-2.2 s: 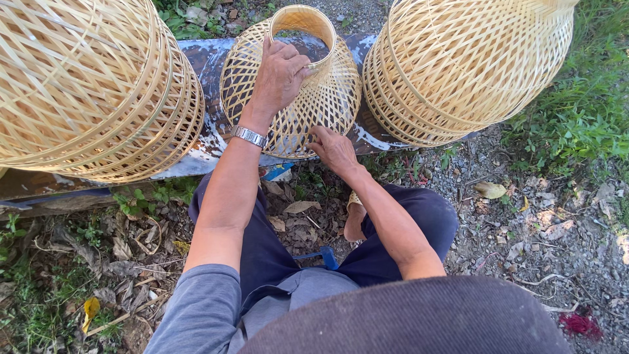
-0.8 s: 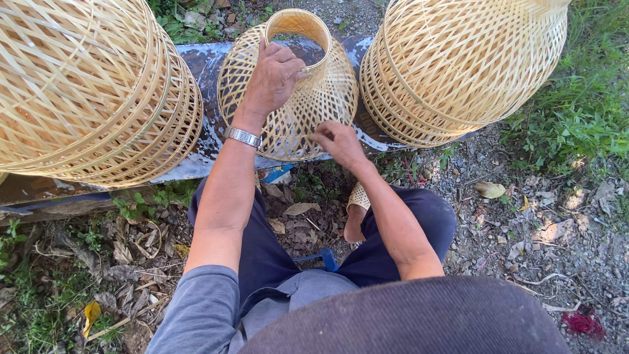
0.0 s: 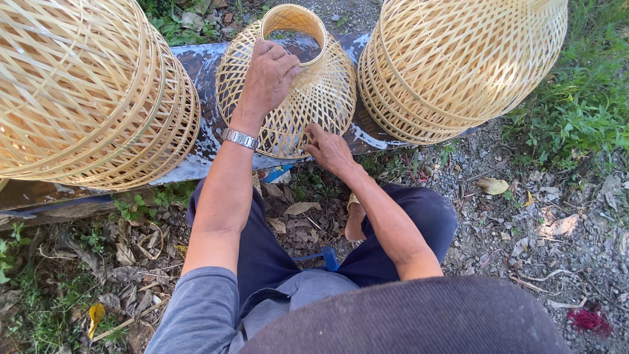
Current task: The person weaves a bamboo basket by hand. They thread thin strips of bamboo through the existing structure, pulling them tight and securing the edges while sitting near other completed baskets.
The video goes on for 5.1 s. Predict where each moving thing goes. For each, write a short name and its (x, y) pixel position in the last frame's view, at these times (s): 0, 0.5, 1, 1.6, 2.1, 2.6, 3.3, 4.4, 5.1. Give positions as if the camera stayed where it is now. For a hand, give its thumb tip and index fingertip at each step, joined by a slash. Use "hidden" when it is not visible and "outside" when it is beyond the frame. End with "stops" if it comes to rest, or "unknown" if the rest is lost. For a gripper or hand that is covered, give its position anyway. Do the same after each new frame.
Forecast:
right hand: (304, 148)/(309, 131) (301, 144)/(309, 131) (301, 142)/(308, 133) (313, 147)/(318, 135) (303, 149)/(307, 133) (317, 141)/(324, 128) (301, 147)/(306, 129) (308, 140)/(312, 133) (307, 140)/(309, 126)

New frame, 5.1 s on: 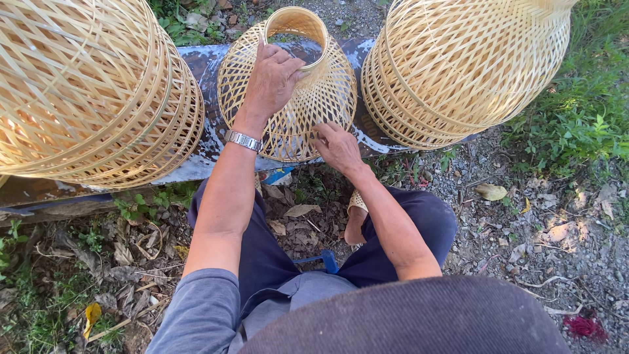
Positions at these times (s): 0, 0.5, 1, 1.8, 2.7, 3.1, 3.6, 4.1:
woven bamboo basket with narrow neck: (289, 88) (290, 88) (289, 87) (289, 90) (294, 73) (302, 61) stops
left hand: (300, 75)/(302, 66) (302, 74)/(300, 67) (301, 73)/(299, 69) (302, 73)/(308, 67) (279, 41)/(274, 41) (252, 29)/(242, 24) (244, 28)/(236, 23) (235, 25)/(228, 22)
right hand: (313, 142)/(315, 128) (306, 148)/(309, 132) (305, 145)/(308, 131) (321, 146)/(324, 134) (356, 123)/(371, 110) (341, 133)/(369, 114) (339, 130)/(352, 110) (338, 129)/(345, 109)

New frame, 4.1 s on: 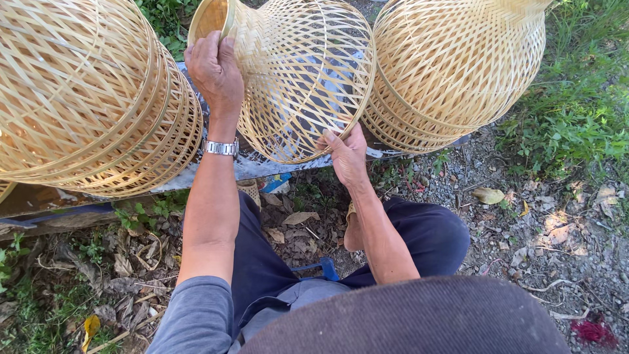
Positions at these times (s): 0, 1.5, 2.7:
woven bamboo basket with narrow neck: (294, 73) (291, 72) (312, 60)
left hand: (229, 36)/(222, 34) (215, 34)/(206, 27) (219, 44)/(221, 48)
right hand: (329, 134)/(337, 115) (336, 133)/(341, 121) (335, 150)/(343, 133)

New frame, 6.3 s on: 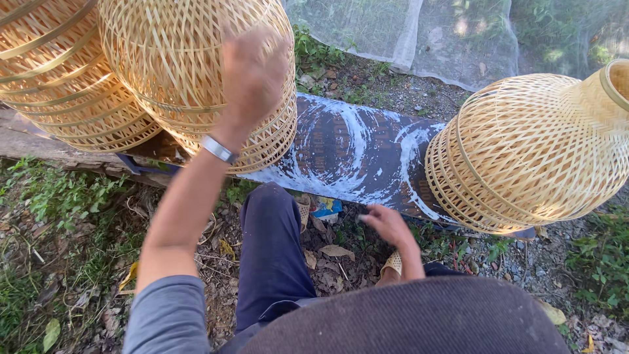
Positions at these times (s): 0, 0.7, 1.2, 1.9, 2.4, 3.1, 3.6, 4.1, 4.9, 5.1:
woven bamboo basket with narrow neck: (545, 143) (545, 143) (575, 149) (607, 157) (535, 138) (421, 107) (384, 121) (389, 123) (380, 124) (379, 119)
left hand: (283, 56)/(288, 35) (466, 121)/(482, 98) unknown
right hand: (361, 218)/(367, 209) (393, 215)/(396, 201) (407, 229)/(410, 216) (415, 232)/(419, 221) (418, 233)/(422, 221) (407, 234)/(411, 217) (405, 231)/(408, 215) (403, 225)/(407, 210) (387, 219)/(390, 203) (385, 213)/(388, 197)

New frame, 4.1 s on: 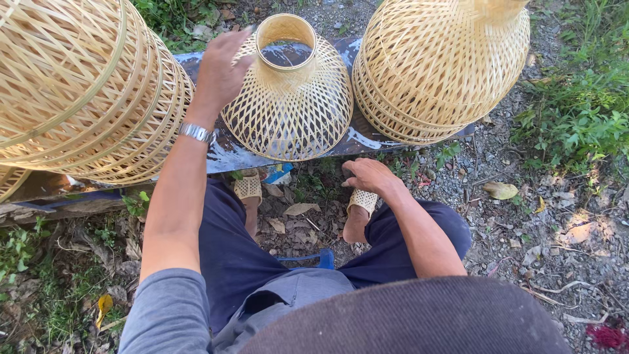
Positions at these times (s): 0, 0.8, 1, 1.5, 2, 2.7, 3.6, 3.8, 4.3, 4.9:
woven bamboo basket with narrow neck: (287, 90) (281, 94) (277, 89) (279, 83) (282, 82) (282, 83) (278, 86) stops
left hand: (256, 60)/(250, 31) (240, 78)/(231, 54) (261, 80)/(256, 50) (290, 76)/(293, 51) (287, 73)/(297, 54) (291, 74)/(298, 56) (290, 68)/(288, 64) (280, 68)/(280, 63) (287, 69)/(289, 61) (288, 70)/(291, 64)
right hand: (346, 186)/(347, 169) (329, 183)/(329, 165) (326, 179)/(325, 160) (317, 136)/(309, 119) (292, 152)/(291, 140) (292, 152)/(296, 134) (321, 145)/(328, 127) (307, 152)/(313, 134) (291, 152)/(294, 133) (289, 151)/(292, 137)

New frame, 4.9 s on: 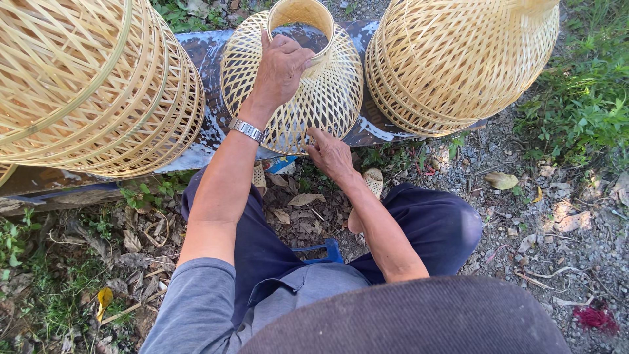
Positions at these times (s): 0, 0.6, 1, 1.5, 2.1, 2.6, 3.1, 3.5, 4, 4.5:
left hand: (311, 64)/(314, 58) (308, 62)/(318, 55) (301, 62)/(307, 54) (303, 64)/(302, 46) (305, 58)/(302, 49) (304, 58)/(302, 52) (304, 62)/(304, 55) (304, 61)/(304, 55) (297, 64)/(304, 53) (301, 62)/(298, 50)
right hand: (305, 148)/(309, 133) (294, 162)/(299, 137) (309, 159)/(315, 142) (313, 154)/(319, 137) (300, 142)/(303, 124) (299, 158)/(304, 145) (292, 145)/(297, 127) (291, 143)/(295, 126) (291, 166)/(296, 148) (311, 152)/(317, 137)

